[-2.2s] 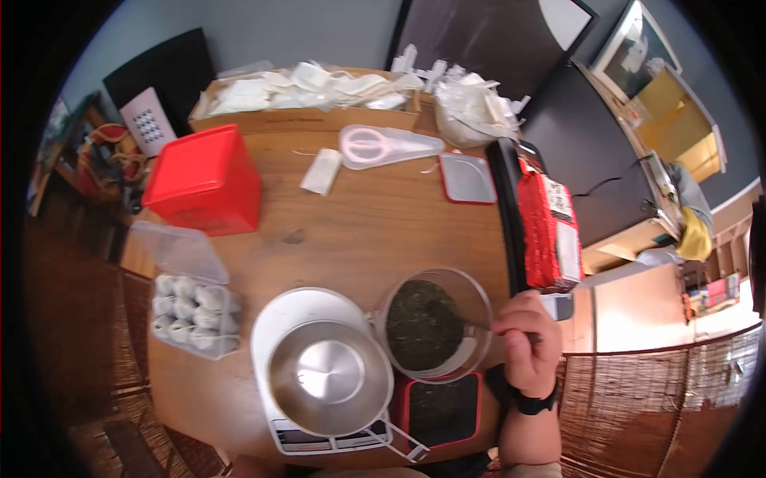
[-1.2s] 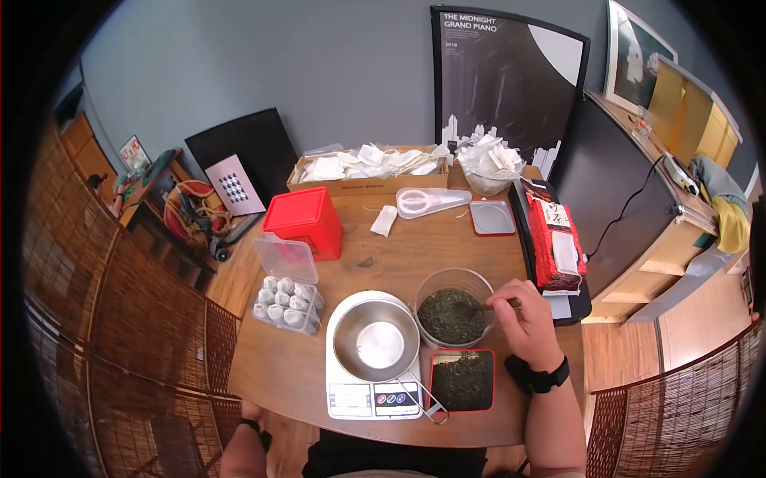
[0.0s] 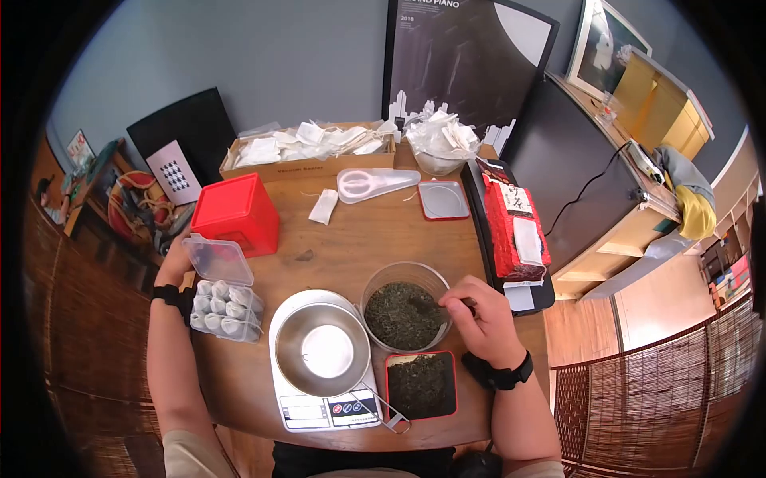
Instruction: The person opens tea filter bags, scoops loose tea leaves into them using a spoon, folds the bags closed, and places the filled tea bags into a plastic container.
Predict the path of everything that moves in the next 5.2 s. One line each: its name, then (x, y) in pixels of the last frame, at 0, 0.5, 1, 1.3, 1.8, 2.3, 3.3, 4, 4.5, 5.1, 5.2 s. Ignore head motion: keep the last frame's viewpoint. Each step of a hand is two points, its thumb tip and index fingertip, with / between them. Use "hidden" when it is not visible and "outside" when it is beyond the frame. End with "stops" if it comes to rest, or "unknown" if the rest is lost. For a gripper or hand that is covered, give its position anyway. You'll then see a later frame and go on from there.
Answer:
metal spoon: (440, 304) (437, 292) (441, 300) (441, 300) (438, 311) (438, 301) (432, 310) (437, 311) (439, 309) (428, 309) (427, 311)
left hand: (200, 237)/(205, 235) (219, 251)/(222, 252) (218, 261)/(217, 260) (214, 263)/(213, 262) (212, 264)/(209, 259) (212, 262)/(210, 259) (210, 261)/(209, 260) (176, 212)/(175, 200) (352, 425)/(371, 387) outside/(377, 475) outside/(375, 473)

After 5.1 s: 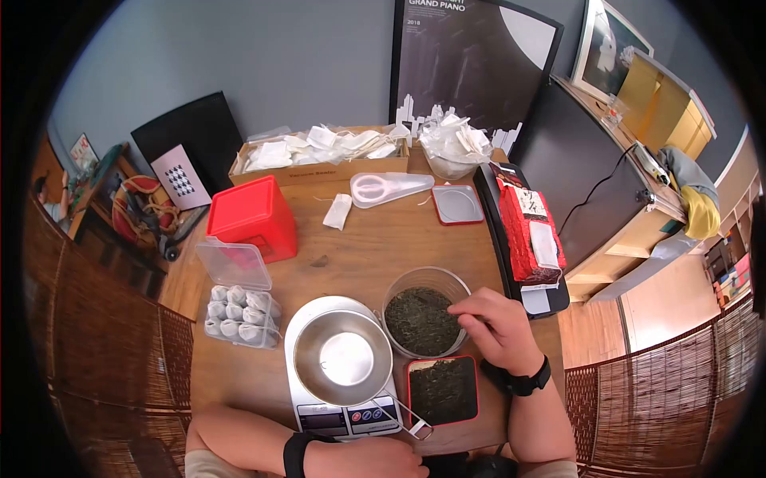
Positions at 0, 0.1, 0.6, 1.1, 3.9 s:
left hand: outside outside (394, 471)/(390, 469) (392, 460)/(390, 457) (392, 470)/(390, 467)
right hand: (464, 315)/(459, 308) (463, 320)/(456, 313) (459, 340)/(454, 330) (460, 339)/(458, 329) (474, 305)/(465, 300)

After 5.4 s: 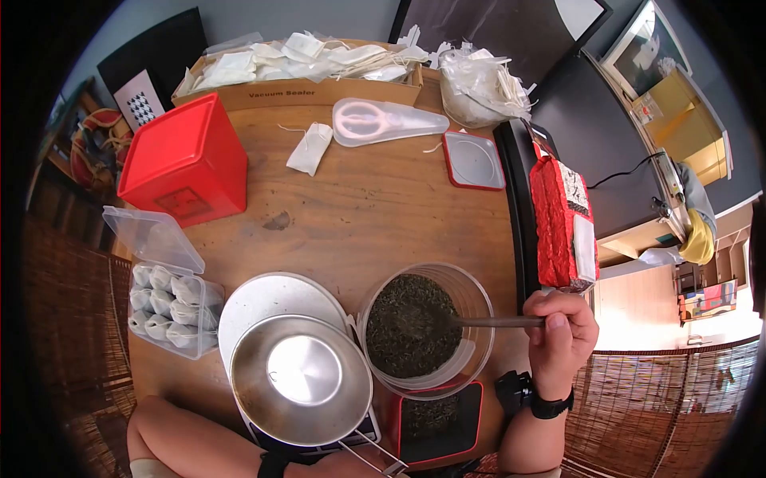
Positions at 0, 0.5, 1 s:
metal spoon: (467, 321) (479, 312) (482, 318)
right hand: (550, 313)/(536, 308) (551, 312)/(539, 306) (541, 327)/(534, 319)

